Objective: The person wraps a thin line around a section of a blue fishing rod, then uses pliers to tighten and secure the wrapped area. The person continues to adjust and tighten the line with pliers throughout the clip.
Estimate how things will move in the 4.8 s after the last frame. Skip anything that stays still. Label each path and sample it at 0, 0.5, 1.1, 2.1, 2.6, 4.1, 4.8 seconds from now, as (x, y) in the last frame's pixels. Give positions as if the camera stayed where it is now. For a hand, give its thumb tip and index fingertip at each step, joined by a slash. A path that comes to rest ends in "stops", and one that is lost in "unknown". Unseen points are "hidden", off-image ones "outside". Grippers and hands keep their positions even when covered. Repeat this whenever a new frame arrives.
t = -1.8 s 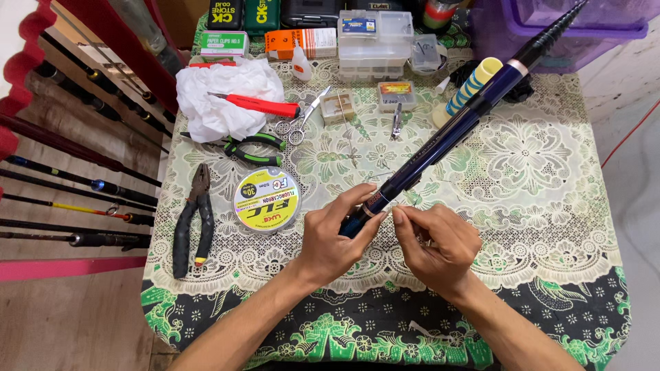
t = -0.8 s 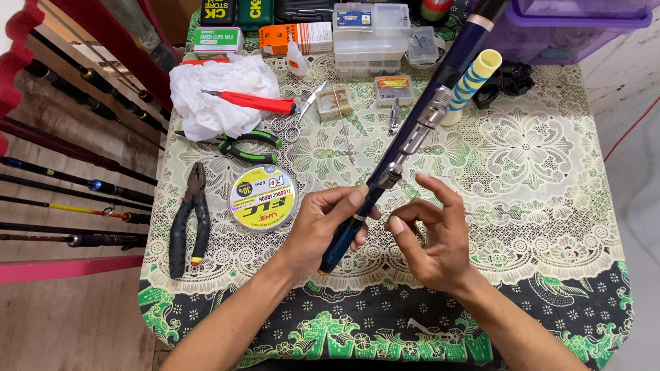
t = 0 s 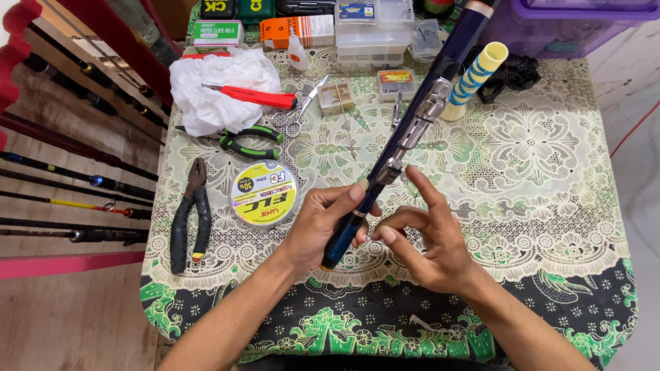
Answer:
blue telescopic fishing rod: (419, 118) (441, 133) (457, 141) (465, 123) (431, 117) (425, 119) (425, 119)
left hand: (362, 187)/(377, 194) (371, 197)/(383, 214) (375, 204)/(402, 206) (369, 196)/(373, 197) (358, 194)/(366, 198) stops
right hand: (386, 233)/(411, 164) (401, 221)/(395, 195) (377, 217)/(378, 223) (387, 206)/(394, 215) (386, 204)/(384, 199) (386, 209)/(382, 207) (387, 212)/(383, 210)

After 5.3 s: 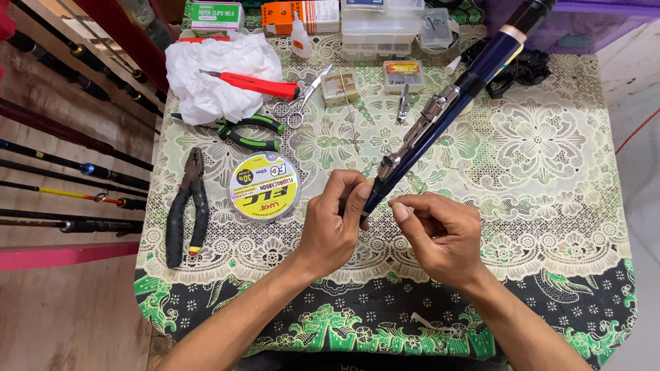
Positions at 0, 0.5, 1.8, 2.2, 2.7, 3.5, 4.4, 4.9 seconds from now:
blue telescopic fishing rod: (441, 112) (443, 114) (442, 114) (443, 114) (436, 120) (453, 133) (477, 137) (493, 126)
left hand: (365, 186)/(370, 192) (365, 189)/(369, 193) (364, 189)/(368, 193) (364, 189)/(368, 192) (365, 183)/(372, 190) (380, 198)/(387, 203) (383, 199)/(382, 202) (401, 218)/(399, 179)
right hand: (396, 206)/(391, 206) (397, 208)/(392, 204) (395, 214)/(388, 206) (394, 212)/(389, 207) (400, 212)/(397, 199) (403, 225)/(402, 195) (400, 221)/(399, 195) (408, 196)/(412, 173)

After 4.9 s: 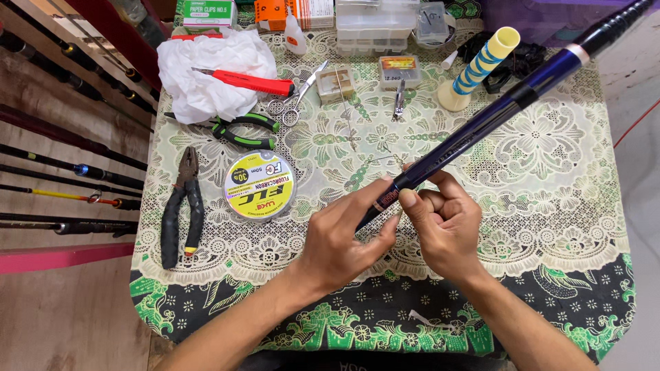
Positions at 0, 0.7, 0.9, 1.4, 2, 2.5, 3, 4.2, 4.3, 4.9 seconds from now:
blue telescopic fishing rod: (488, 121) (469, 113) (450, 104) (437, 106) (449, 108) (454, 114) (468, 123) (501, 134) (500, 133) (478, 128)
left hand: (395, 216)/(393, 176) (383, 206)/(390, 181) (376, 198)/(380, 172) (379, 195)/(374, 162) (384, 202)/(379, 165) (381, 214)/(384, 178) (381, 216)/(400, 193) (385, 209)/(402, 185) (384, 203)/(397, 180) (386, 209)/(391, 179)
right hand: (403, 193)/(407, 170) (414, 193)/(407, 167) (418, 194)/(405, 176) (423, 196)/(408, 183) (427, 211)/(404, 193) (426, 216)/(413, 184) (419, 217)/(409, 196) (418, 205)/(414, 198) (415, 199)/(413, 195) (404, 202)/(408, 213)

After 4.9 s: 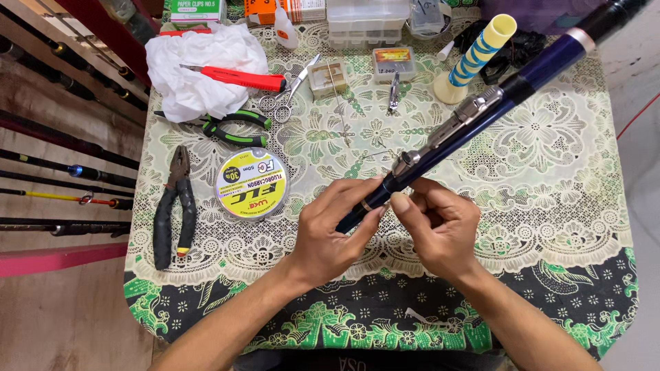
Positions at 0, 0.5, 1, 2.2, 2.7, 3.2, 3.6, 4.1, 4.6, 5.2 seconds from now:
blue telescopic fishing rod: (471, 122) (447, 98) (451, 104) (470, 122) (488, 118) (432, 90) (426, 100) stops
left hand: (377, 208)/(382, 176) (372, 196)/(370, 162) (382, 214)/(382, 180) (374, 215)/(405, 209) (387, 209)/(384, 172) (372, 189)/(363, 150) (366, 195)/(371, 162) (372, 211)/(377, 176) (367, 201)/(382, 178) (355, 192)/(380, 180)
right hand: (397, 199)/(401, 211) (408, 198)/(399, 180) (407, 203)/(401, 180) (398, 218)/(400, 217) (399, 194)/(406, 202) (411, 191)/(405, 193) (413, 193)/(415, 203) (411, 197)/(419, 211) stops

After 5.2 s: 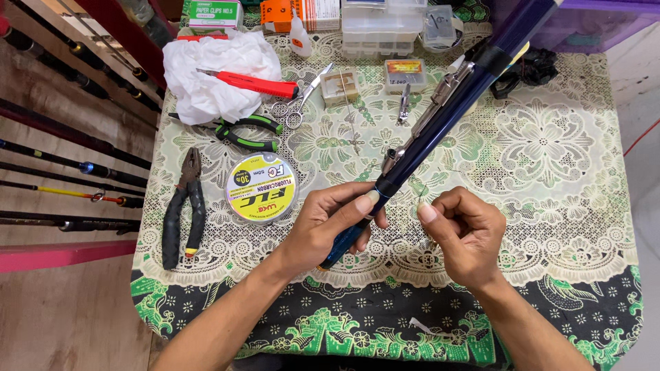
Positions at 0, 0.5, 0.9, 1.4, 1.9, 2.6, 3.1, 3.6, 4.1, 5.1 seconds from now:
left hand: (368, 201)/(392, 190) (370, 202)/(392, 192) (373, 205)/(392, 193) (382, 216)/(390, 189) (386, 220)/(390, 202) (374, 205)/(393, 195) (371, 201)/(389, 197) (375, 206)/(389, 199) (379, 212)/(391, 200) (376, 201)/(389, 225)
right hand: (419, 208)/(428, 225) (420, 208)/(428, 224) (420, 209)/(428, 223) (420, 208)/(429, 225) (420, 208)/(429, 225) (421, 209)/(429, 225) (421, 210)/(429, 224) (420, 210)/(429, 225) (419, 211)/(428, 223) (407, 218)/(422, 230)

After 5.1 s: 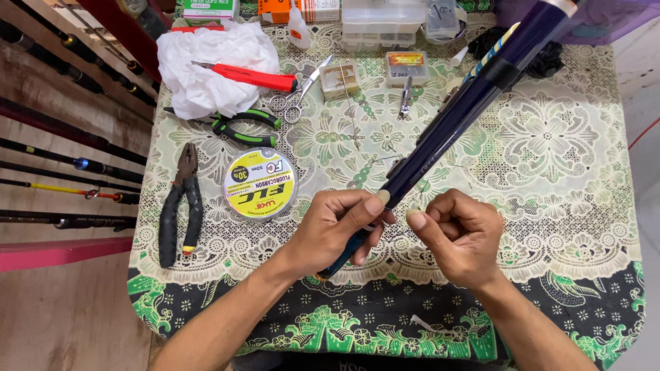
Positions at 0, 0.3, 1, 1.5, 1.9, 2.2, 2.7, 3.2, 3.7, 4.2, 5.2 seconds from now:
left hand: (378, 199)/(391, 223) (379, 198)/(387, 229) (388, 223)/(386, 202) (386, 215)/(393, 202) (377, 198)/(396, 191) (374, 197)/(394, 192) (383, 206)/(397, 196) (389, 215)/(389, 195) (384, 206)/(399, 197) (393, 223)/(390, 190) (386, 210)/(403, 205)
right hand: (409, 216)/(425, 228) (410, 213)/(432, 235) (415, 213)/(432, 231) (417, 208)/(430, 223) (420, 208)/(431, 223) (423, 208)/(434, 223) (418, 211)/(430, 224) (417, 209)/(431, 225) (413, 208)/(431, 228) (418, 209)/(434, 231) (417, 208)/(438, 237)

